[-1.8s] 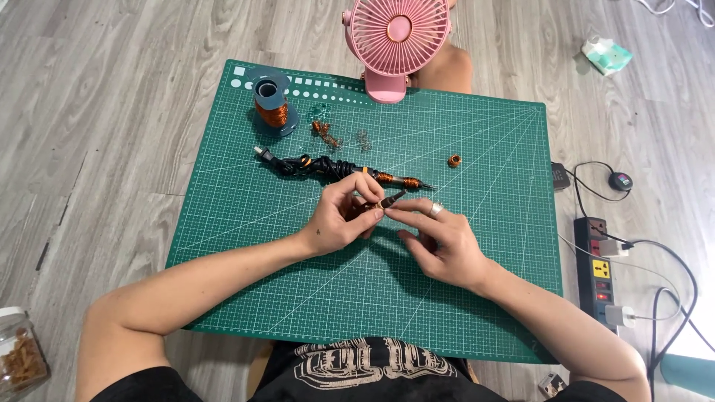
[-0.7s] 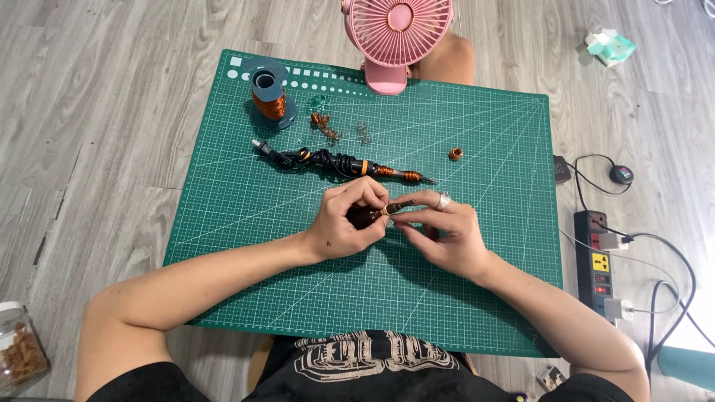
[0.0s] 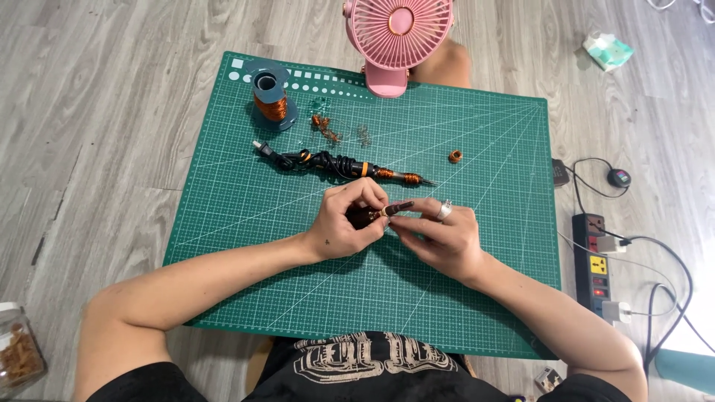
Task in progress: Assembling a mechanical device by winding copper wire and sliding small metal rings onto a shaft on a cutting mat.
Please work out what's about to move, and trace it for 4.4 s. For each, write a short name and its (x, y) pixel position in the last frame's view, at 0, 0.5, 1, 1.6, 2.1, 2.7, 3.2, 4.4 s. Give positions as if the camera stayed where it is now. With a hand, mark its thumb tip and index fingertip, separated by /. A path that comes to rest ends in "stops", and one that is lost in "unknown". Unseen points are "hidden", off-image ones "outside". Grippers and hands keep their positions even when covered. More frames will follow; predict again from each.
left hand: (388, 217)/(379, 214) (391, 221)/(380, 216) (392, 222)/(381, 217) (392, 221)/(383, 216) (391, 219)/(382, 214) (394, 218)/(381, 206) (393, 216)/(377, 205) (387, 206)/(377, 197)
right hand: (399, 222)/(395, 223) (395, 225)/(393, 225) (397, 228)/(393, 224) (397, 227)/(395, 225) (400, 230)/(395, 226) (402, 222)/(422, 215) (397, 218)/(398, 205) (393, 223)/(388, 211)

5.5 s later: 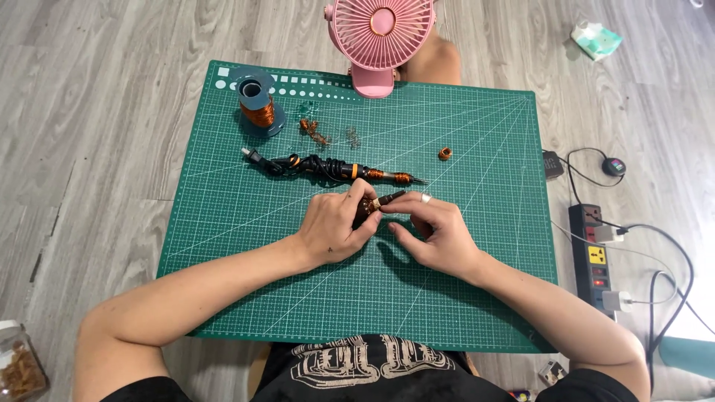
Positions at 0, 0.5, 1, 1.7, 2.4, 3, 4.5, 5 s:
brown screwdriver-like shaft tool with copper winding: (361, 211) (357, 208) (355, 209) (371, 234) (363, 219) (369, 230) (368, 206) (371, 213)
left hand: (381, 213)/(371, 198) (377, 208)/(372, 198) (373, 208)/(364, 198) (388, 237)/(377, 225) (378, 217)/(369, 206) (382, 234)/(382, 218) (388, 217)/(384, 193) (388, 222)/(380, 211)
right hand: (393, 222)/(383, 211) (391, 225)/(383, 214) (390, 228)/(380, 226) (394, 219)/(398, 219) (392, 235)/(387, 233) (391, 221)/(391, 221) (395, 223)/(390, 217) (399, 216)/(399, 211)

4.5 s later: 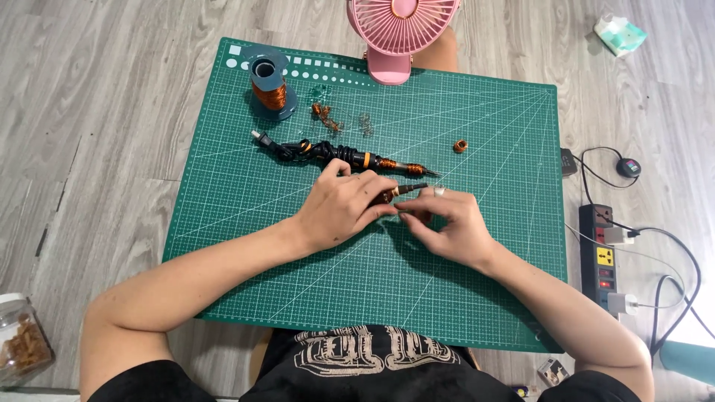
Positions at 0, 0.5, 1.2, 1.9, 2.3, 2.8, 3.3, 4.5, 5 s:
brown screwdriver-like shaft tool with copper winding: (378, 198) (380, 205) (380, 214) (382, 202) (378, 212) (389, 236) (388, 253) (390, 246) (394, 247)
left hand: (398, 210)/(394, 185) (397, 214)/(389, 203) (390, 236)/(397, 200) (397, 211)/(399, 196) (396, 234)/(397, 237) (388, 272)/(391, 275) (393, 293)/(383, 290) (389, 284)/(382, 277) (389, 288)/(383, 281)
right hand: (404, 216)/(400, 209) (409, 209)/(409, 204) (402, 210)/(405, 206) (401, 210)/(400, 211) (398, 228)/(397, 226) (401, 208)/(415, 216) (446, 181)/(451, 192) (414, 209)/(415, 205) (472, 150)/(469, 151)

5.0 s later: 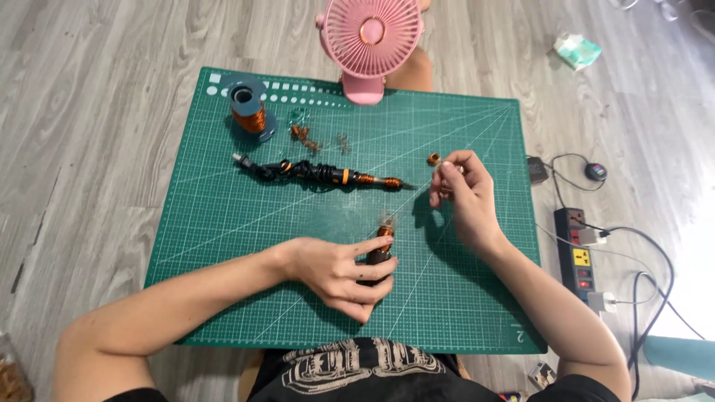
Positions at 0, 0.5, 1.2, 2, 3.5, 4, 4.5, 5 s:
brown screwdriver-like shaft tool with copper winding: (378, 259) (377, 262) (378, 263) (379, 263) (380, 264) (363, 214) (344, 187) (349, 190)
left hand: (374, 300)/(368, 293) (382, 297)/(367, 293) (381, 297)/(368, 295) (376, 304)/(372, 295) (376, 302)/(372, 297) (367, 224)/(353, 214) (339, 173)/(328, 165) (341, 178)/(331, 167)
right hand: (447, 164)/(444, 165) (451, 170)/(454, 167) (408, 227)/(396, 205) (416, 188)/(407, 187) (408, 231)/(390, 226) (404, 223)/(396, 201) (404, 221)/(400, 195) (403, 227)/(397, 210)

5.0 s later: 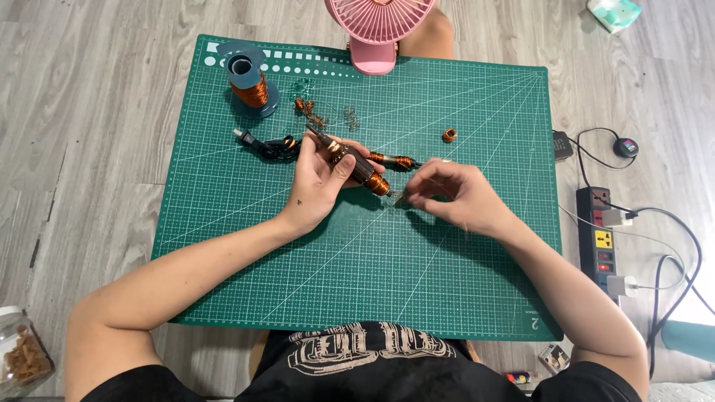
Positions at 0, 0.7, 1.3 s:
left hand: (348, 153)/(337, 140) (342, 152)/(332, 139) (337, 162)/(319, 143)
right hand: (415, 204)/(409, 186) (422, 191)/(400, 178) (427, 198)/(404, 179)

